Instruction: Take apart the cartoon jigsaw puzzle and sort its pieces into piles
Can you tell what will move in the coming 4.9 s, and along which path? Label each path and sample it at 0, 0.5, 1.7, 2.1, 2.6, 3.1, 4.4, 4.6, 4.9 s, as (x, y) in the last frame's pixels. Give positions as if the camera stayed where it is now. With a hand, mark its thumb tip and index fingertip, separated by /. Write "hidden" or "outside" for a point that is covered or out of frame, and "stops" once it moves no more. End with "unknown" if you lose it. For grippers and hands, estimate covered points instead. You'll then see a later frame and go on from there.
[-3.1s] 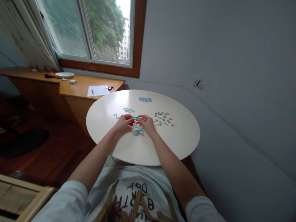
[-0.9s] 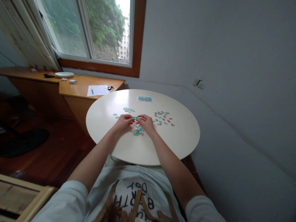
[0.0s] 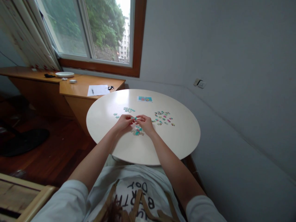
teal puzzle piece: (136, 118) (135, 118) (131, 115) (127, 113) (120, 112) (120, 114) (117, 107) (113, 107) (109, 111)
left hand: (137, 119)/(135, 122) (136, 118)/(134, 121) (131, 115)/(129, 118) (127, 113)/(126, 116) (121, 112)/(118, 117) (120, 114)/(119, 117) (119, 108)/(119, 106) (115, 109)/(113, 106) (112, 113)/(110, 109)

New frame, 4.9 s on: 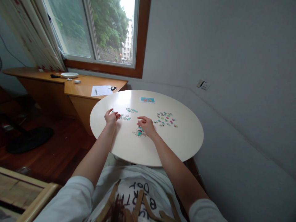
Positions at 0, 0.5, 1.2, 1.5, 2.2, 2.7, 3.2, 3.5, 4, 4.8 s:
teal puzzle piece: hidden hidden hidden hidden (140, 127) (140, 126) (139, 121) stops
left hand: (115, 113)/(113, 109) (117, 115)/(116, 112) (117, 115)/(115, 112) (115, 113)/(114, 111) (113, 110)/(112, 110) (127, 110)/(129, 112) (134, 115)/(136, 118) (135, 117)/(137, 120) stops
right hand: (138, 121)/(137, 119) (138, 121)/(137, 119) (143, 120)/(140, 118) (141, 124)/(141, 125) (139, 127)/(140, 127) (139, 127)/(140, 126) (139, 121)/(140, 121) (139, 122)/(139, 121) (140, 121)/(139, 121) (139, 122)/(139, 123)

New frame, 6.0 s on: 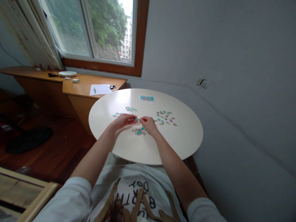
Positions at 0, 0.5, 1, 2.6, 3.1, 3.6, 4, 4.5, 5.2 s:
teal puzzle piece: (137, 120) (137, 120) (137, 120) (125, 119) (124, 119) (125, 119) hidden hidden hidden
teal puzzle piece: hidden hidden hidden hidden hidden (137, 128) (137, 123) (137, 121) (137, 120)
left hand: (134, 116)/(136, 118) (135, 118)/(135, 117) (136, 119)/(135, 119) (124, 119)/(123, 120) (123, 119)/(122, 119) (122, 119)/(123, 119) (134, 117)/(133, 120) (138, 120)/(135, 124) (137, 120)/(136, 124)
right hand: (140, 119)/(139, 122) (139, 120)/(139, 122) (138, 120)/(138, 122) (138, 122)/(137, 123) (137, 128)/(137, 127) (136, 130)/(137, 128) (136, 124)/(139, 124) (138, 122)/(139, 121) (138, 120)/(138, 120)

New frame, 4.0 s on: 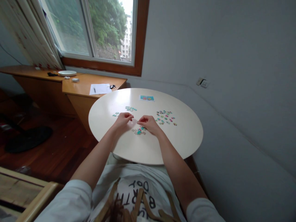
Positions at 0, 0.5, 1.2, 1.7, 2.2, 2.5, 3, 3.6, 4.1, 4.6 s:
teal puzzle piece: (137, 123) (137, 120) (137, 120) (137, 120) (129, 118) (128, 120) (127, 120) hidden hidden hidden
teal puzzle piece: hidden hidden hidden hidden (133, 130) (133, 130) (134, 130) (135, 123) (135, 123) (138, 119)
left hand: (134, 116)/(133, 119) (138, 120)/(135, 124) (137, 119)/(136, 123) (137, 119)/(135, 122) (128, 117)/(128, 119) (128, 119)/(127, 121) (125, 119)/(125, 121) (126, 120)/(127, 120) (128, 121)/(129, 120) (136, 121)/(131, 115)
right hand: (136, 123)/(139, 123) (138, 122)/(139, 121) (138, 120)/(138, 119) (138, 120)/(137, 118) (134, 131)/(135, 130) (134, 131)/(135, 130) (134, 130)/(135, 130) (134, 124)/(137, 125) (134, 123)/(137, 124) (137, 119)/(140, 120)

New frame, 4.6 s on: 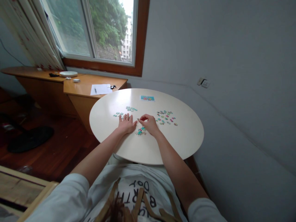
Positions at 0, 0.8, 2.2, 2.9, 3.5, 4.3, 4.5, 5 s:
teal puzzle piece: (138, 120) (140, 118) (143, 116) (142, 116) (142, 116) (133, 117) (131, 117) hidden
left hand: (137, 121)/(132, 115) (123, 113)/(114, 108) (145, 119)/(142, 118) (143, 118)/(141, 116) (143, 119)/(141, 116) (132, 118)/(132, 117) (130, 117)/(130, 117) (131, 117)/(132, 118)
right hand: (138, 119)/(140, 121) (139, 118)/(142, 120) (145, 117)/(143, 117) (143, 116)/(144, 114) (142, 116)/(144, 115) (144, 121)/(143, 121) stops

